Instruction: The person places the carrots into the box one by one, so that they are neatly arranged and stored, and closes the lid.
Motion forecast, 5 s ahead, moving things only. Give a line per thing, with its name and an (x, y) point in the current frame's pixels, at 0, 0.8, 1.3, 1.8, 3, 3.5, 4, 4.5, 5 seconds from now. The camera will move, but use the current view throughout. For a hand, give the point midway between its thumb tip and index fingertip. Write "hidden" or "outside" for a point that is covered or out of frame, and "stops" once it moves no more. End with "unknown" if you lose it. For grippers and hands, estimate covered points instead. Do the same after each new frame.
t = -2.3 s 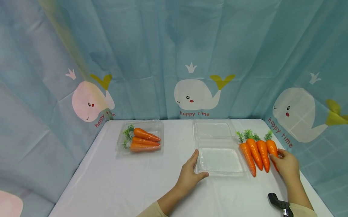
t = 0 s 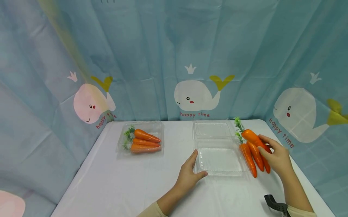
orange toy carrot: (254, 139) (235, 147) (227, 154) (223, 162) (222, 168) stops
right hand: (257, 141) (237, 149) (229, 156) (224, 162) (223, 168) (225, 164) (239, 152) (256, 145) (267, 145)

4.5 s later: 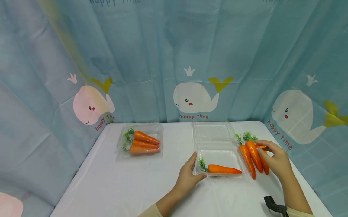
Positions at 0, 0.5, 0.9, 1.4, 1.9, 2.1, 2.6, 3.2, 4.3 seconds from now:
orange toy carrot: (263, 156) (263, 156) (263, 156) (261, 155) (262, 154) (262, 154) (262, 153) (266, 145) (254, 135)
right hand: (254, 147) (266, 146) (266, 150) (264, 153) (264, 154) (264, 154) (265, 153) (271, 146) (258, 135)

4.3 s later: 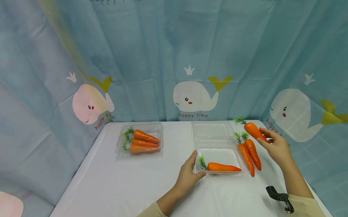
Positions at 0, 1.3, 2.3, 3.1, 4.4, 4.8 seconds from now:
orange toy carrot: (256, 133) (231, 141) (220, 152) (219, 159) stops
right hand: (257, 134) (232, 142) (219, 154) (217, 159) (216, 159) (219, 156)

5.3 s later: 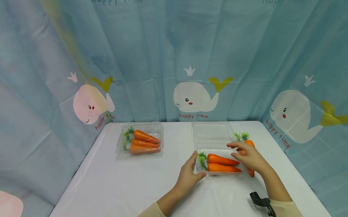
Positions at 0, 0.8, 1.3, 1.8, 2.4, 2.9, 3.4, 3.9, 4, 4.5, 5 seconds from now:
orange toy carrot: (250, 145) (250, 145) (250, 145) (250, 145) (252, 150) (253, 149) (255, 149) (256, 146) (257, 145) (253, 139) (243, 138)
right hand: (227, 151) (245, 143) (253, 143) (253, 148) (251, 150) (254, 152) (255, 152) (258, 150) (259, 149) (254, 142) (244, 140)

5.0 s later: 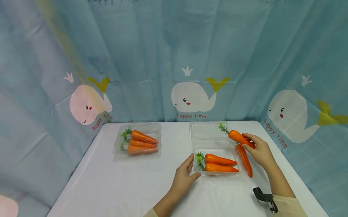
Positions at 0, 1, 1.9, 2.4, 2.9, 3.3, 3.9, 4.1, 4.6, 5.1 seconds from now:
orange toy carrot: (239, 138) (223, 146) (217, 148) (216, 150) stops
right hand: (241, 140) (223, 147) (216, 150) (215, 151) (213, 152) (213, 153) (221, 152) (225, 152) (237, 148) (244, 149)

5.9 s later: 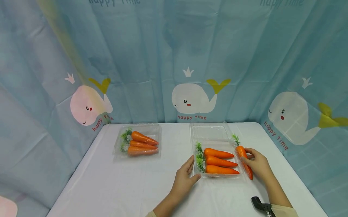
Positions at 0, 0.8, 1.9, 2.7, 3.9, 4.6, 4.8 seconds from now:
orange toy carrot: (245, 159) (248, 159) (250, 143) (236, 141) (220, 150) (219, 153) (219, 153)
right hand: (241, 155) (245, 155) (243, 141) (231, 140) (214, 148) (214, 151) (214, 151)

